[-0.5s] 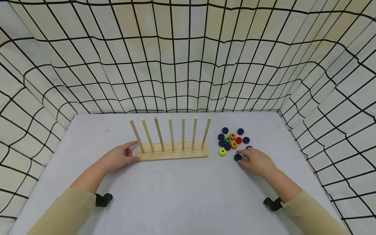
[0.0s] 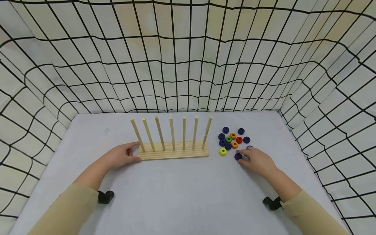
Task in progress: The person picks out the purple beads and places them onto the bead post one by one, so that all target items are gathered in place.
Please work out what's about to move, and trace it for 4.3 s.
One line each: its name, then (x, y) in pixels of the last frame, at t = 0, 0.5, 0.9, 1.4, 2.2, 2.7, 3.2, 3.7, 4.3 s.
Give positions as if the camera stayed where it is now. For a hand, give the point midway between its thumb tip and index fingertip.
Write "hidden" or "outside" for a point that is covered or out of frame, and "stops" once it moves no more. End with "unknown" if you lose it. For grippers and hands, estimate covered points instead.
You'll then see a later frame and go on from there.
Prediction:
dark purple bead: (238, 157) (238, 156) (238, 154) (235, 151) (234, 146) (232, 142) (229, 136) (225, 132) (220, 121)
right hand: (230, 157) (230, 157) (229, 156) (228, 153) (225, 147) (225, 143) (221, 137) (217, 132) (213, 122)

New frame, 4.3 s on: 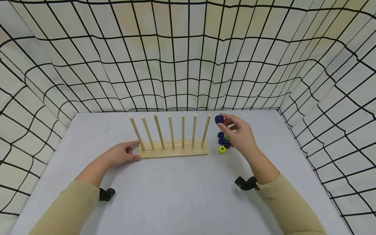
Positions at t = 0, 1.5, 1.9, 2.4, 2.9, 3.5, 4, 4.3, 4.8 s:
dark purple bead: (219, 119) (209, 114) (209, 114) (208, 117) (208, 121) (207, 127) (205, 131) (204, 133) (204, 138)
right hand: (211, 120) (202, 114) (201, 114) (201, 117) (200, 121) (199, 127) (197, 132) (197, 133) (196, 138)

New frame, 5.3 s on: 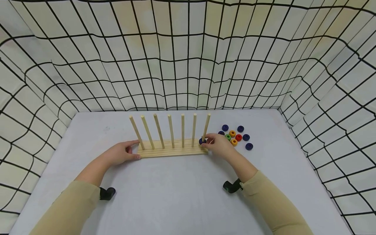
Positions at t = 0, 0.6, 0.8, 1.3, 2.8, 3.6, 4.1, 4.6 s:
right hand: (195, 142) (194, 144) (194, 144) (197, 140) (243, 144) (241, 146) (241, 145) (239, 142)

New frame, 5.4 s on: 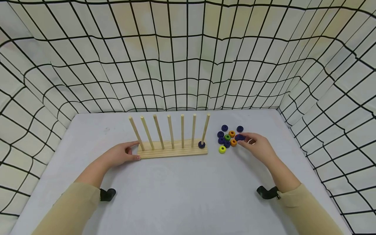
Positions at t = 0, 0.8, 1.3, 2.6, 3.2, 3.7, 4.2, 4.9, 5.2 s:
dark purple bead: (239, 138) (229, 133) (225, 128) (216, 115) (212, 114) (211, 114) (209, 114) stops
right hand: (231, 138) (220, 133) (216, 128) (208, 115) (204, 115) (204, 115) (201, 114) stops

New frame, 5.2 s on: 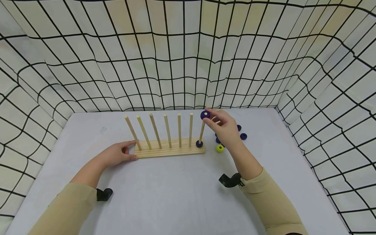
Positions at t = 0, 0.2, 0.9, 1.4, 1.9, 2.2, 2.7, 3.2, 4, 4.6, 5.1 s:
dark purple bead: (205, 116) (205, 117) (204, 120) (203, 124) (203, 128) (202, 131) (201, 134) (201, 137) (200, 141) stops
right hand: (197, 114) (197, 115) (196, 120) (196, 124) (195, 128) (195, 130) (194, 134) (193, 137) (193, 140) stops

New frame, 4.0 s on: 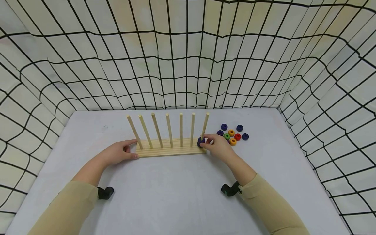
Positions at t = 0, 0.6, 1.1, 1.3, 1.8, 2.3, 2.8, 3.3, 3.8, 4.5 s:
right hand: (194, 140) (194, 140) (195, 140) (196, 139) (202, 137) (213, 136) (229, 137) (239, 135) stops

